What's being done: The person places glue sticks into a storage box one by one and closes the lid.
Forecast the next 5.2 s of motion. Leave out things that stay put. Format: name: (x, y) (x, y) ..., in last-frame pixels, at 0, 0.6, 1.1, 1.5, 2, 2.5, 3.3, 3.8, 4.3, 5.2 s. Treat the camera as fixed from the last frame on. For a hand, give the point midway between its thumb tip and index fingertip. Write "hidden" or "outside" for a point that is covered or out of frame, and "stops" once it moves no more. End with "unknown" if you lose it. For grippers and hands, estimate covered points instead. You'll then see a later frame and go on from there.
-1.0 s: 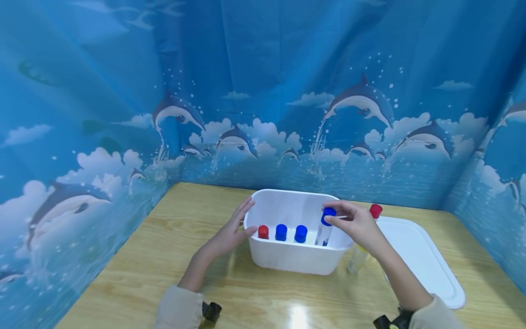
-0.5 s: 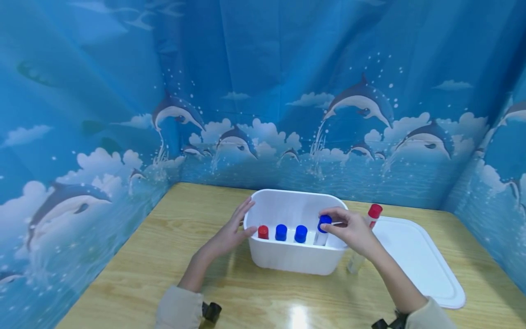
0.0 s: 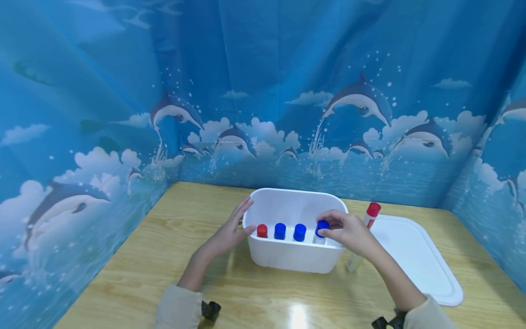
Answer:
glue stick with yellow cap: (355, 260) (355, 260) (355, 260) (355, 260) (355, 260) (355, 260) (360, 252) (359, 252) (364, 243) (367, 204)
right hand: (317, 227) (316, 230) (316, 231) (316, 231) (319, 226) (358, 215) (366, 234) (365, 234) (371, 226) (374, 182)

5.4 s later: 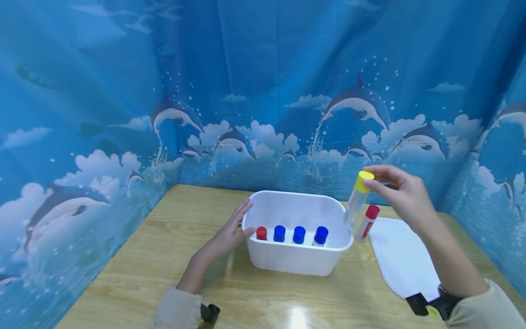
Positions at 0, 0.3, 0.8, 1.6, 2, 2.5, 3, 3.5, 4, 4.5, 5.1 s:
glue stick with yellow cap: (358, 198) (340, 194) (319, 194) (296, 207) (289, 213) (286, 220) (286, 223) stops
right hand: (364, 177) (345, 171) (320, 173) (295, 189) (288, 197) (284, 205) (284, 210) (284, 214) (284, 214) (285, 213) (335, 185)

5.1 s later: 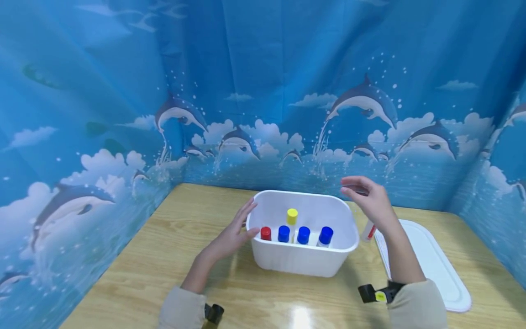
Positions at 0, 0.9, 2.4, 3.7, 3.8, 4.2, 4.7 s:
glue stick with red cap: (370, 230) (373, 223) (383, 202) (343, 189) (340, 191) (329, 200) (319, 210)
right hand: (341, 185) (382, 208) (393, 181) (349, 168) (345, 170) (331, 180) (319, 191)

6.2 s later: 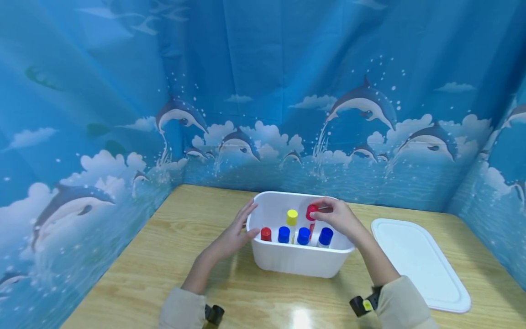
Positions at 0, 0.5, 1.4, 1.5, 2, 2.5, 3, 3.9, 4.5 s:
right hand: (311, 210) (309, 213) (308, 216) (308, 216) (318, 208) (388, 216) (450, 250) (465, 275) (455, 275)

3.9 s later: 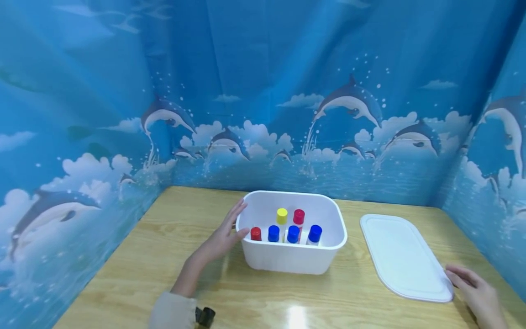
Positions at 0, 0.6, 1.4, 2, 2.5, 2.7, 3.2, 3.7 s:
right hand: (449, 267) (439, 267) (440, 268) (438, 269) (438, 271) (440, 275) stops

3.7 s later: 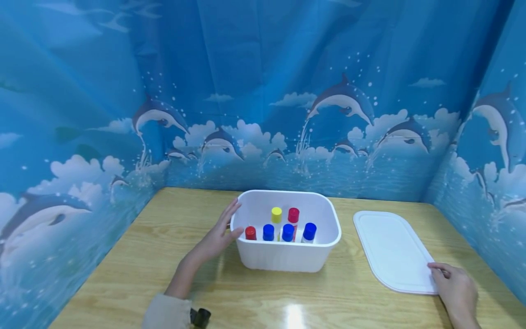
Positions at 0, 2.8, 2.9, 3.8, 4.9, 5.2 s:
white storage box lid: (395, 253) hidden hidden hidden (330, 212) (322, 211)

